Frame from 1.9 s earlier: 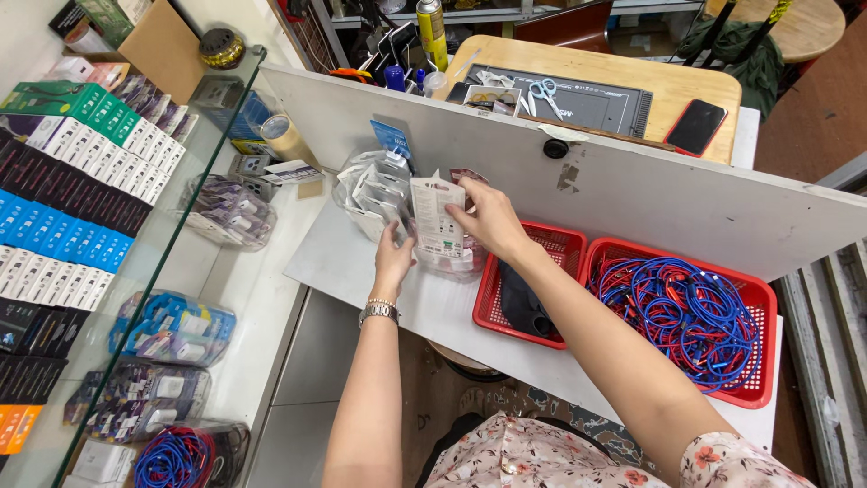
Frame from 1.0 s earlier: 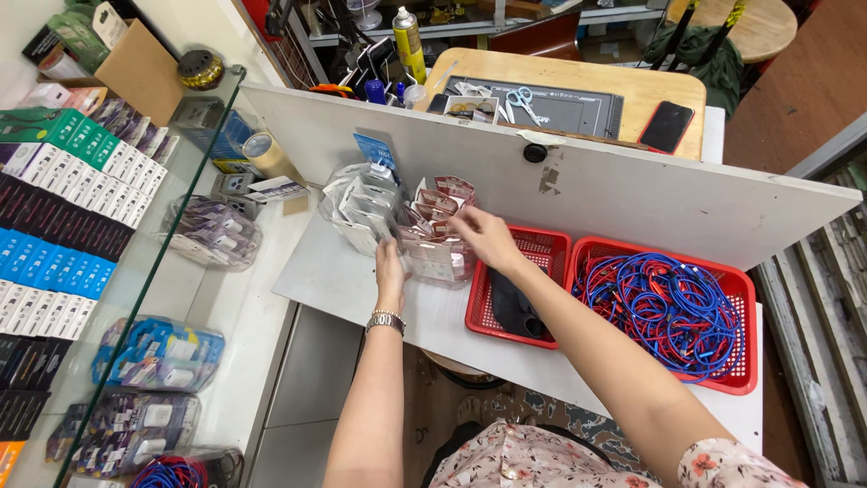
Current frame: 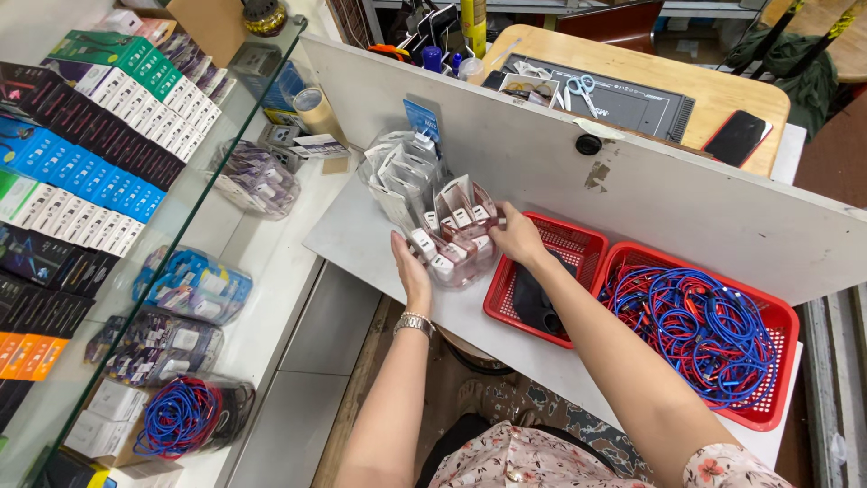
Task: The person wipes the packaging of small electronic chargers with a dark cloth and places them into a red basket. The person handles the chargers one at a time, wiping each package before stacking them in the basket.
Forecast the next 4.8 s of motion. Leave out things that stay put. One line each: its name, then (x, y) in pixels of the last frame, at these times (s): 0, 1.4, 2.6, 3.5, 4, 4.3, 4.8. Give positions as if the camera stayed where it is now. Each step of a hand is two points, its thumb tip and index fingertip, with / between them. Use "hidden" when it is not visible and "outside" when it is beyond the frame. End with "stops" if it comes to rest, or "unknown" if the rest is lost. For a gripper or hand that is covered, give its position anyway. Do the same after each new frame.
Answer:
clear plastic tub of red charger packs: (455, 239) (437, 246) (435, 245) (439, 244) stops
red and white charger pack: hidden (425, 214) (402, 182) (450, 181) (432, 195) (439, 198) (438, 210)
left hand: (396, 237)/(396, 229) (375, 202)/(387, 196) (387, 160)/(391, 144) (450, 233)/(442, 219) (442, 223)/(436, 215) (434, 224)/(434, 224) (435, 218)/(433, 220)
right hand: (490, 227)/(496, 202) (439, 202)/(428, 200) (409, 182)/(396, 155) (467, 172)/(471, 161) (447, 180)/(449, 173) (454, 185)/(457, 181) (460, 192)/(461, 191)

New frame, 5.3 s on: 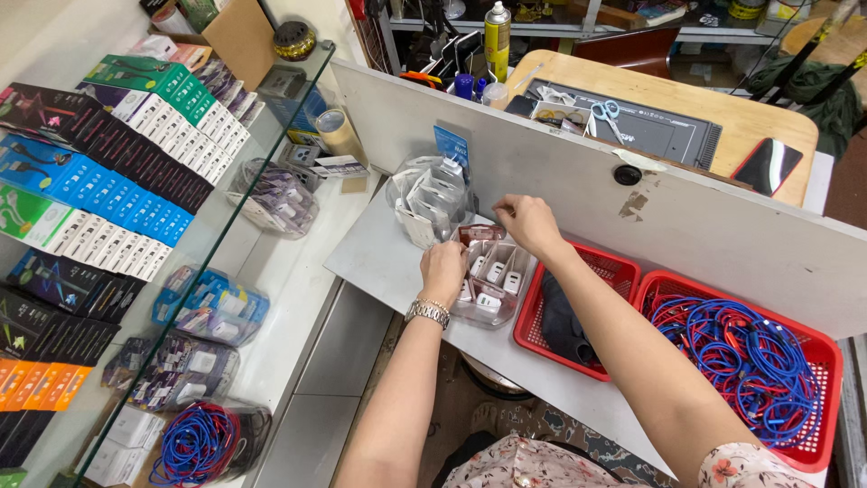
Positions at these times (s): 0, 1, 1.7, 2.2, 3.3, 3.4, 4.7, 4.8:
clear plastic tub of red charger packs: (488, 279) (479, 294) (496, 255) (493, 229) (418, 199) stops
clear plastic tub of white charger packs: (429, 201) (429, 201) (429, 201) (429, 201) (333, 215) (325, 219) (471, 257) (487, 250)
blue charger pack: (452, 152) (452, 152) (452, 152) (452, 152) (333, 167) (321, 174) (490, 211) (505, 204)
left hand: (468, 252)/(465, 255) (431, 301)/(426, 293) (462, 268)/(455, 266) (448, 240)/(445, 247) (342, 247)/(315, 241) (333, 253)/(307, 248) (484, 290)/(448, 281) (496, 283)/(460, 271)
right hand: (501, 213)/(498, 209) (522, 256)/(517, 252) (530, 201)/(522, 213) (541, 195)/(546, 195) (462, 186)/(462, 176) (450, 183)/(450, 172) (510, 257)/(519, 230) (524, 251)/(534, 229)

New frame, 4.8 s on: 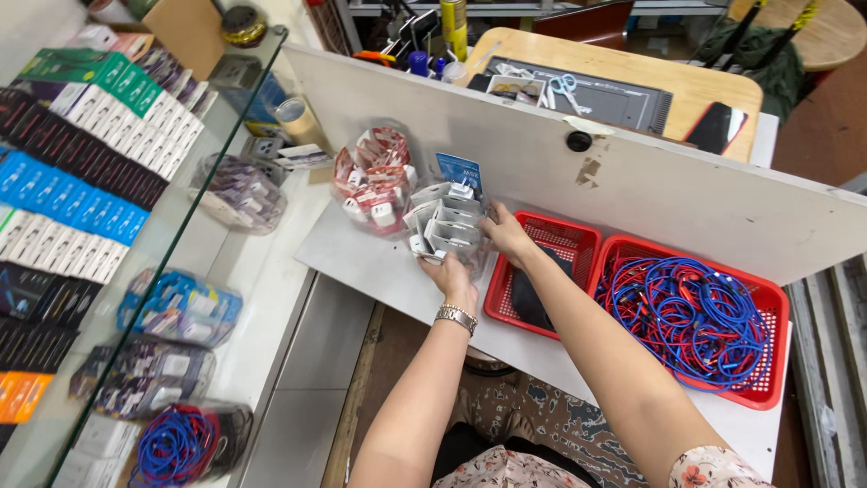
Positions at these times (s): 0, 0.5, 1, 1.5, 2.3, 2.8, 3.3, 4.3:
blue charger pack: (459, 179) (462, 168) (509, 137) (598, 246) (531, 296) stops
dark grey cloth: (539, 291) (539, 291) (539, 291) (542, 293) (596, 254) (631, 266) stops
left hand: (455, 255)/(420, 248) (448, 222)/(412, 197) (502, 230)/(501, 215) (535, 299)/(533, 275) (541, 225)/(542, 219) (454, 216)/(452, 204) (431, 219)/(425, 205) (423, 195)/(425, 202)
right hand: (481, 223)/(490, 201) (473, 172)/(478, 148) (529, 126)/(534, 120) (632, 228)/(641, 237) (608, 238)/(634, 209) (489, 224)/(494, 199) (456, 212)/(453, 199) (452, 181)/(458, 171)

